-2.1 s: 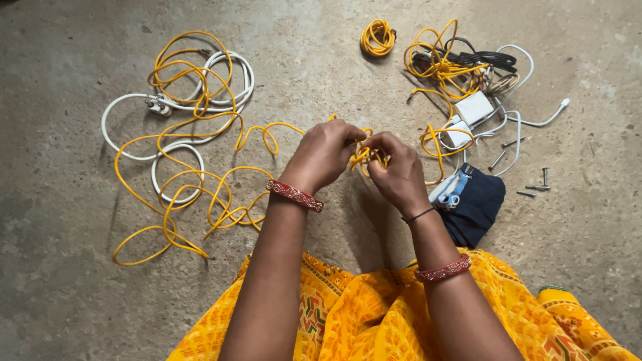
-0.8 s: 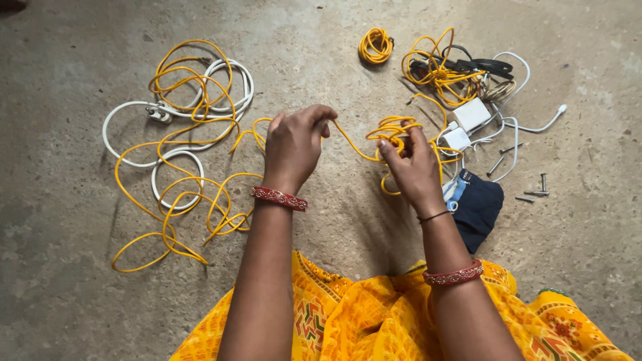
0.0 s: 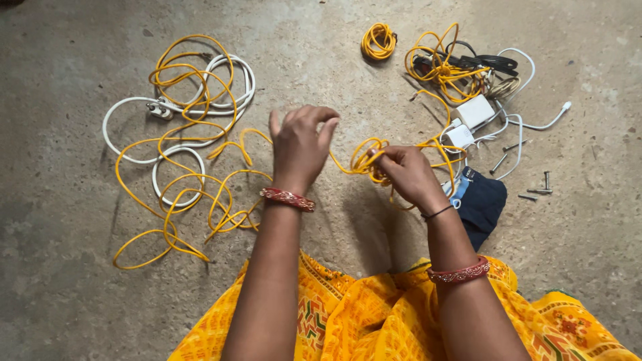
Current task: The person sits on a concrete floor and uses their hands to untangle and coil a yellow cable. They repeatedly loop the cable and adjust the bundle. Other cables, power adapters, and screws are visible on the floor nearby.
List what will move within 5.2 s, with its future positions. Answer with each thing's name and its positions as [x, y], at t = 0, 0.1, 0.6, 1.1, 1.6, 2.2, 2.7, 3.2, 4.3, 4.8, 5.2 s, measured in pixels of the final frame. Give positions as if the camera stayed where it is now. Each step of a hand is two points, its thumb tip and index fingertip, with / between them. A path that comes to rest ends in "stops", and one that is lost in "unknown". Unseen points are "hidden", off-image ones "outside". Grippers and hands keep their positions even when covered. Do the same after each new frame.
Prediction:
tangled yellow cable: [371, 160] [376, 160] [385, 158] [363, 171] [358, 156] [394, 118] [408, 130] [397, 133] [389, 125] [389, 129] [392, 131]
left hand: [334, 120]/[334, 118] [356, 122]/[351, 124] [380, 155]/[371, 146] [357, 138]/[350, 138] [334, 122]/[334, 123] [342, 143]/[347, 143] [302, 98]/[300, 105] [354, 122]/[353, 122] [337, 108]/[335, 109] [347, 123]/[349, 117] [339, 119]/[337, 92]
right hand: [374, 155]/[374, 168] [378, 149]/[377, 164] [383, 148]/[381, 163] [352, 196]/[378, 195] [358, 179]/[367, 175] [394, 126]/[396, 129] [397, 144]/[412, 138] [394, 150]/[403, 148] [403, 123]/[380, 132] [398, 127]/[384, 119] [383, 134]/[367, 132]

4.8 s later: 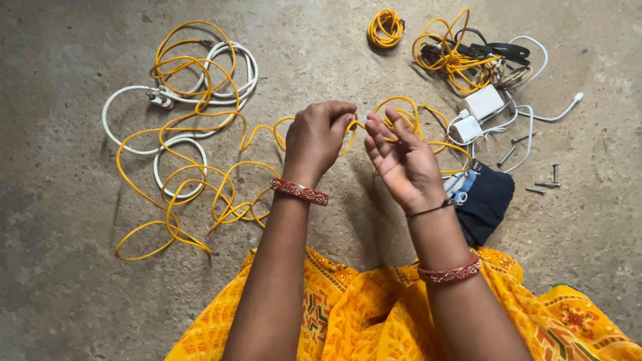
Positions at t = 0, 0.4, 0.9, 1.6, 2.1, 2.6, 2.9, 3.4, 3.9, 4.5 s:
tangled yellow cable: [393, 120] [397, 123] [398, 123] [399, 120] [397, 120] [391, 117] [389, 129] [407, 129] [415, 103] [401, 133]
left hand: [350, 114]/[353, 108] [342, 109]/[341, 81] [353, 113]/[348, 83] [361, 122]/[363, 90] [354, 115]/[347, 71] [356, 113]/[354, 78] [319, 110]/[328, 98] [326, 151]/[335, 152] [408, 125]/[414, 105] [365, 121]/[371, 115]
right hand: [403, 119]/[388, 110] [387, 125]/[371, 123] [382, 130]/[384, 129] [390, 123]/[385, 121] [385, 126]/[422, 112] [390, 123]/[396, 106] [409, 119]/[423, 96] [443, 117]/[457, 102] [417, 114]/[418, 90] [424, 114]/[427, 92]

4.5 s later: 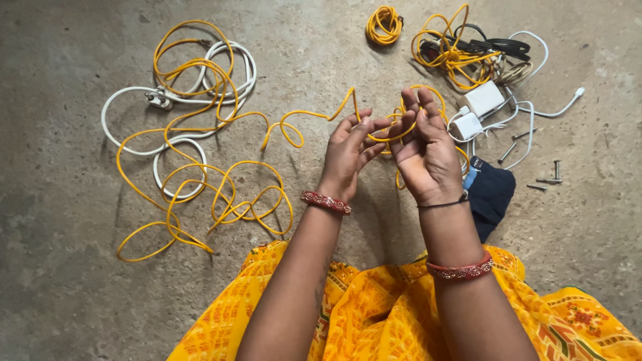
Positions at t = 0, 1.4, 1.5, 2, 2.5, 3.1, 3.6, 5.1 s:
tangled yellow cable: [399, 132] [385, 131] [384, 131] [389, 117] [402, 116] [389, 130] [391, 125] [417, 114]
left hand: [362, 121]/[369, 115] [359, 133]/[355, 112] [356, 131]/[350, 113] [343, 117]/[328, 111] [341, 110]/[333, 105] [335, 110]/[338, 107] [327, 105]/[327, 99] [374, 111]/[383, 96]
right hand: [422, 113]/[424, 91] [427, 107]/[409, 90] [422, 110]/[416, 93] [407, 117]/[423, 107] [392, 131]/[412, 125] [417, 116]/[413, 109] [419, 114]/[411, 111] [400, 120]/[410, 115]

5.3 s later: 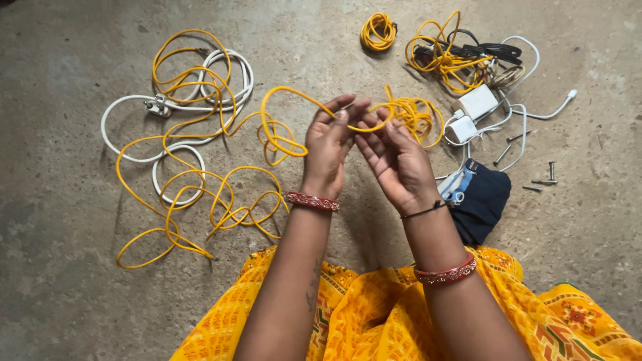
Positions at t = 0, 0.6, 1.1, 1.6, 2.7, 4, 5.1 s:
tangled yellow cable: [399, 115] [383, 131] [389, 129] [378, 147] [368, 133] [380, 129] [383, 126]
left hand: [344, 111]/[352, 97] [325, 99]/[348, 106] [308, 96]/[337, 102] [307, 94]/[338, 99] [247, 90]/[275, 89] [366, 115]/[358, 94] [364, 106]/[365, 88]
right hand: [393, 125]/[382, 113] [396, 122]/[367, 118] [404, 121]/[384, 115] [399, 117]/[394, 95] [413, 112]/[395, 101] [393, 128]/[405, 133] [410, 118]/[403, 111]

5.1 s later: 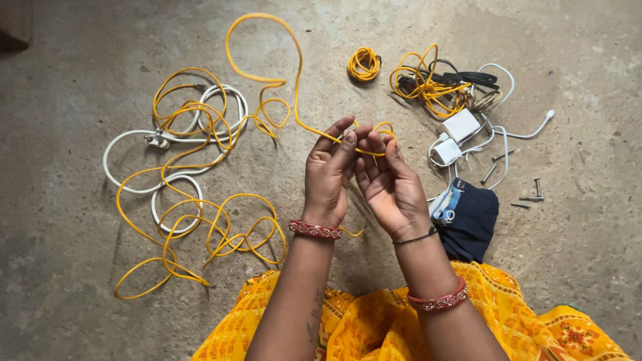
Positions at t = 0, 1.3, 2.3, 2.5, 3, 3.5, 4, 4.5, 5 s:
tangled yellow cable: [371, 152] [385, 150] [365, 153] [368, 137] [365, 149] [374, 139] [367, 140] [366, 140] [373, 142]
left hand: [351, 135]/[352, 118] [321, 136]/[320, 127] [307, 130]/[311, 121] [302, 132]/[308, 123] [299, 135]/[302, 126] [331, 134]/[311, 112] [356, 149]/[352, 141] [355, 155]/[356, 146] [363, 152]/[341, 127]
right hand: [397, 144]/[389, 137] [393, 142]/[396, 138] [390, 144]/[381, 150] [386, 150]/[369, 148] [387, 155]/[373, 158] [382, 156]/[363, 160] [351, 170]/[345, 165] [367, 160]/[383, 119] [382, 155]/[388, 138]

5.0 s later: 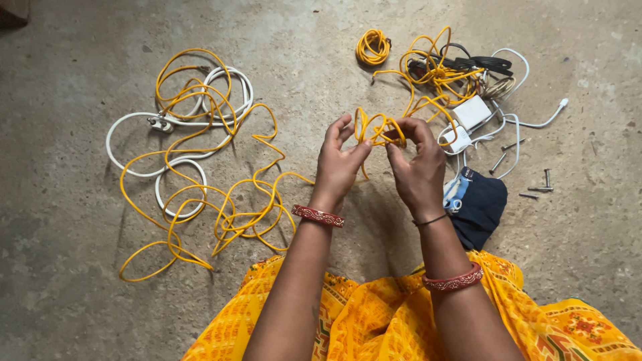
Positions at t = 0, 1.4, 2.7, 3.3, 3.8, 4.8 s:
tangled yellow cable: [381, 130] [402, 146] [404, 150] [398, 145] [402, 146] [395, 140]
left hand: [370, 140]/[348, 113] [365, 130]/[366, 136] [385, 169]/[386, 143] [355, 159]/[389, 125] [376, 170]/[391, 162] [310, 133]/[316, 121]
right hand: [390, 144]/[396, 126] [421, 122]/[432, 127] [408, 131]/[420, 136] [394, 139]/[403, 136] [418, 124]/[416, 119] [410, 122]/[419, 137]

